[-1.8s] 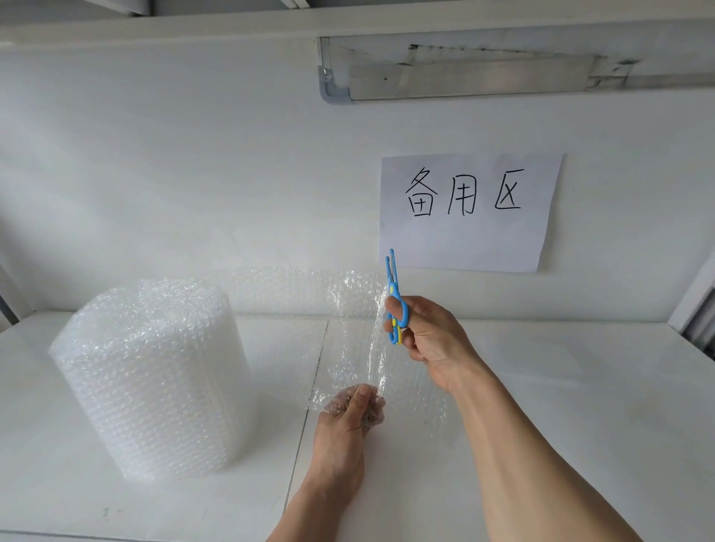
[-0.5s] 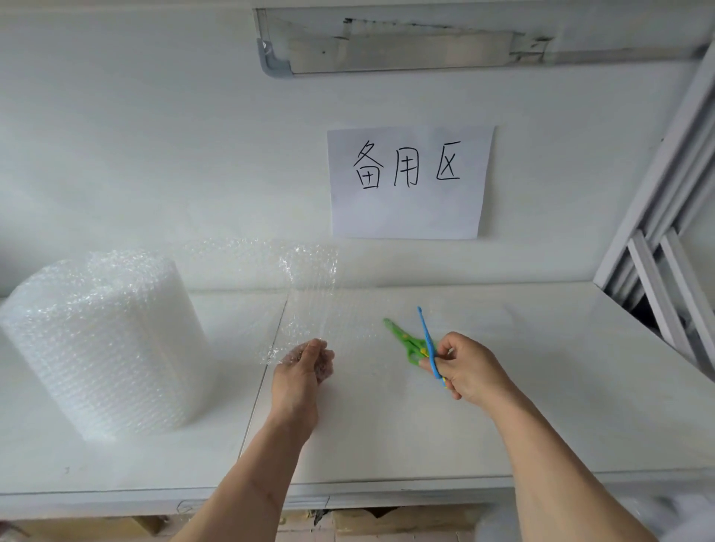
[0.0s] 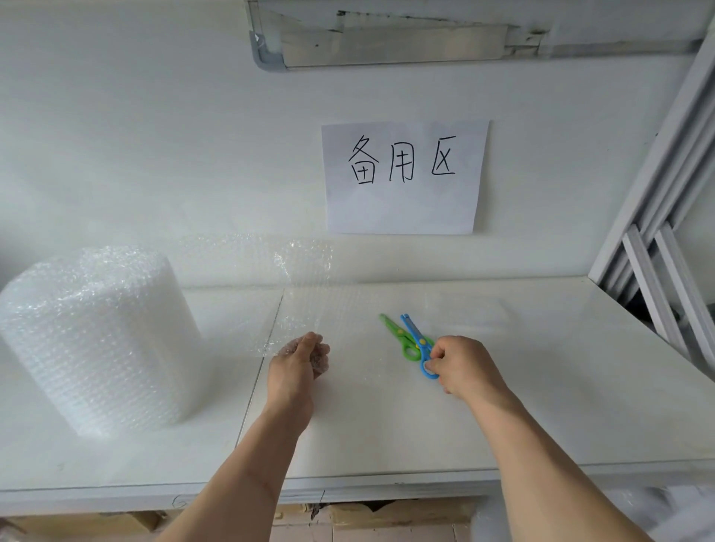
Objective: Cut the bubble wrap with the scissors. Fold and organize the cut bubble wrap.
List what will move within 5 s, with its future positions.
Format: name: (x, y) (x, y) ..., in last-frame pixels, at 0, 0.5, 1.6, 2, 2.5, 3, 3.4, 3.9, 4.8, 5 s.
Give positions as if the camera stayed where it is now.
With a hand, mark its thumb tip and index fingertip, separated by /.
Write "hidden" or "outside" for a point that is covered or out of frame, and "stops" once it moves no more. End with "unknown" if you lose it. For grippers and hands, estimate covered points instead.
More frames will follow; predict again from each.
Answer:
small bubble wrap piece: hidden hidden (363, 395) (358, 422) (356, 398) (366, 368) (373, 361) (365, 366) (342, 384) (336, 387)
left hand: (315, 337)/(323, 341) (337, 359)/(324, 352) (327, 397)/(336, 389) (327, 419)/(329, 412) (328, 398)/(322, 403) (323, 384)/(317, 365) (324, 387)/(317, 352) (321, 392)/(310, 351) (321, 383)/(325, 369) (324, 379)/(324, 366)
right hand: (431, 365)/(436, 367) (428, 360)/(430, 358) (373, 406)/(373, 397) (377, 441)/(370, 403) (387, 413)/(384, 406) (375, 374)/(381, 388) (379, 366)/(387, 384) (369, 367)/(379, 378) (352, 372)/(356, 355) (343, 389)/(347, 356)

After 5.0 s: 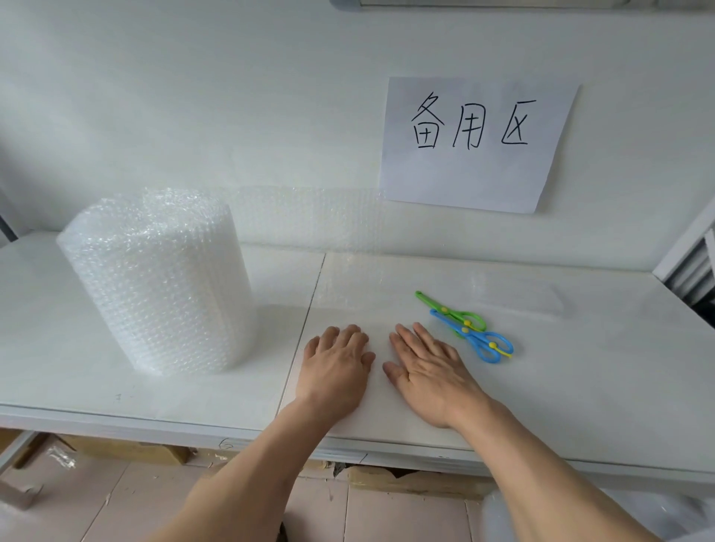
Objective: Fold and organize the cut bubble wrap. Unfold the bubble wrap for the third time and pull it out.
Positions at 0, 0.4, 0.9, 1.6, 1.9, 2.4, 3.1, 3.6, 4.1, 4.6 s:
small bubble wrap piece: (380, 355) (382, 359) (383, 359) (392, 356) (395, 325) (447, 313) (520, 284) (507, 295) (524, 291) (524, 291)
left hand: (369, 347)/(367, 334) (365, 349)/(361, 326) (374, 349)/(361, 329) (362, 342)/(347, 332) (372, 331)/(364, 316) (407, 309)/(403, 297) (485, 281)/(479, 280) (478, 282)/(470, 283) (411, 302)/(409, 303) (342, 302)/(341, 300)
right hand: (388, 358)/(391, 326) (397, 366)/(407, 333) (391, 367)/(410, 334) (411, 360)/(416, 370) (410, 333)/(422, 352) (471, 319)/(471, 327) (552, 284)/(554, 295) (544, 290)/(564, 287) (467, 295)/(467, 297) (371, 273)/(391, 264)

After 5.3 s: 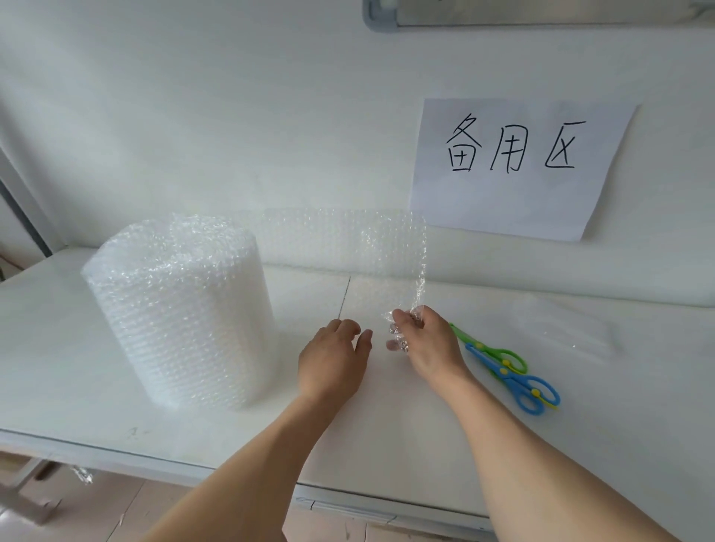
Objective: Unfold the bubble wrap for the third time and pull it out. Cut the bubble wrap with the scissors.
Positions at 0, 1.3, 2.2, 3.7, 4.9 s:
blue scissors: (514, 380) (514, 380) (514, 380) (514, 380) (491, 388)
left hand: (365, 328)/(357, 330) (331, 320)/(340, 347) (344, 350)/(348, 341) (368, 335)/(377, 346) (374, 338)/(381, 346)
right hand: (394, 312)/(399, 327) (430, 313)/(428, 318) (445, 289)/(486, 277) (466, 357)/(489, 342) (499, 409)/(502, 401)

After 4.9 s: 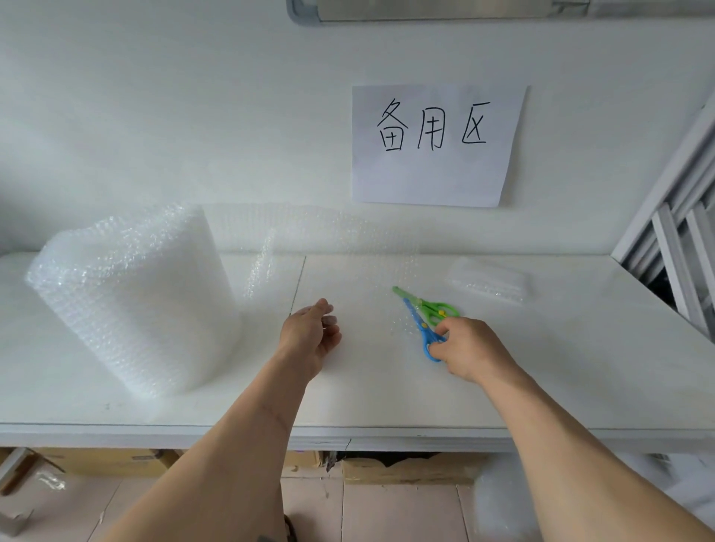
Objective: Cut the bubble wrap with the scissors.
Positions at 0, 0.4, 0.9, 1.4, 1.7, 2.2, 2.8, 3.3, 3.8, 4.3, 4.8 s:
blue scissors: (427, 332) (429, 319) (430, 340) (388, 333) (365, 319) (343, 310) (334, 298) (335, 304) (333, 300) stops
left hand: (326, 302)/(333, 308) (328, 297)/(337, 304) (350, 298)/(349, 300) (351, 295)/(351, 294) (352, 297)/(352, 299) (349, 296)/(349, 299) (354, 302)/(353, 305) stops
right hand: (433, 347)/(437, 342) (434, 341)/(432, 336) (416, 348)/(419, 355) (374, 342)/(380, 360) (358, 329)/(363, 351) (356, 328)/(358, 349) (349, 321)/(354, 342) (348, 330)/(355, 342) (348, 316)/(349, 341) stops

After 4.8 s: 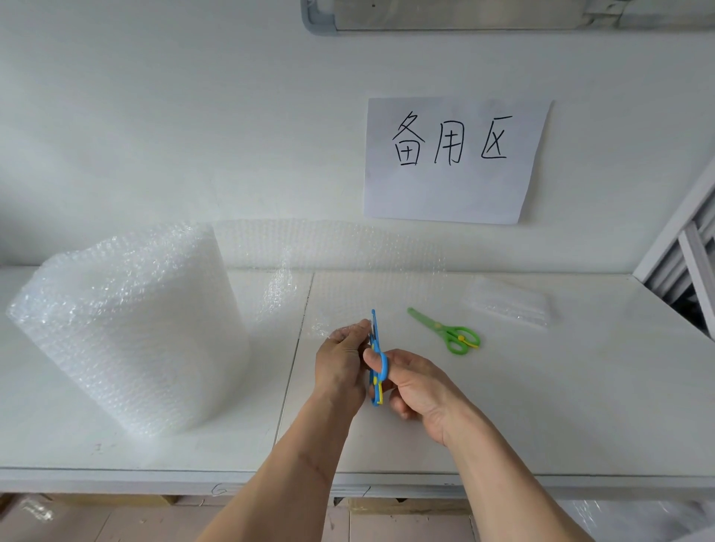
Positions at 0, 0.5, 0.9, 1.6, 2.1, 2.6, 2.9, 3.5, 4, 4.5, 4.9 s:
blue scissors: (378, 356) (377, 356) (378, 355) (376, 353) (376, 346) (376, 349) (375, 348) (377, 347) (377, 347) (377, 347) (378, 338)
right hand: (362, 350)/(369, 372) (362, 351)/(371, 369) (362, 349)/(371, 370) (361, 350)/(369, 368) (360, 341)/(370, 362) (360, 342)/(370, 365) (360, 343)/(367, 363) (363, 340)/(371, 362) (363, 342)/(370, 362) (362, 347)/(363, 361) (362, 332)/(366, 356)

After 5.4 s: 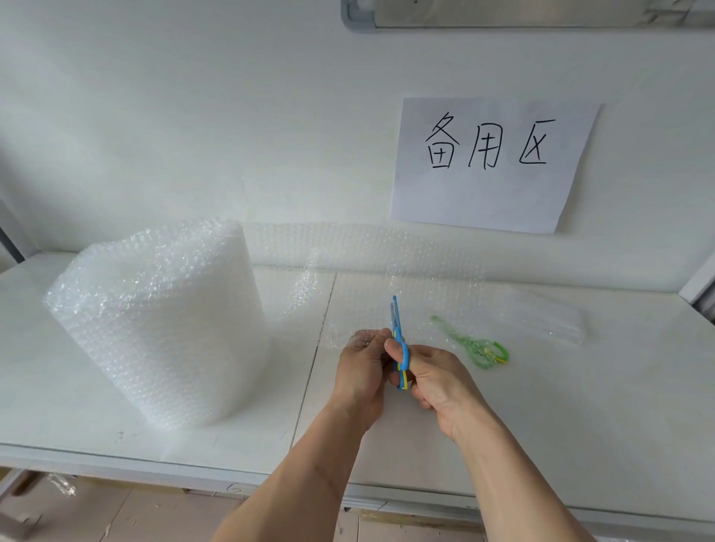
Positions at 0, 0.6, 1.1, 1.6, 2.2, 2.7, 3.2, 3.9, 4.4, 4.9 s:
blue scissors: (400, 342) (403, 336) (407, 333) (410, 325) (414, 315) (416, 301) (418, 294) (424, 281) (426, 271) (427, 262)
right hand: (386, 339)/(394, 363) (387, 329)/(392, 359) (391, 330)/(398, 358) (396, 321)/(398, 347) (401, 311)/(402, 335) (402, 296)/(405, 321) (404, 285)/(404, 307) (410, 272)/(409, 292) (412, 262)/(411, 282) (415, 251)/(414, 273)

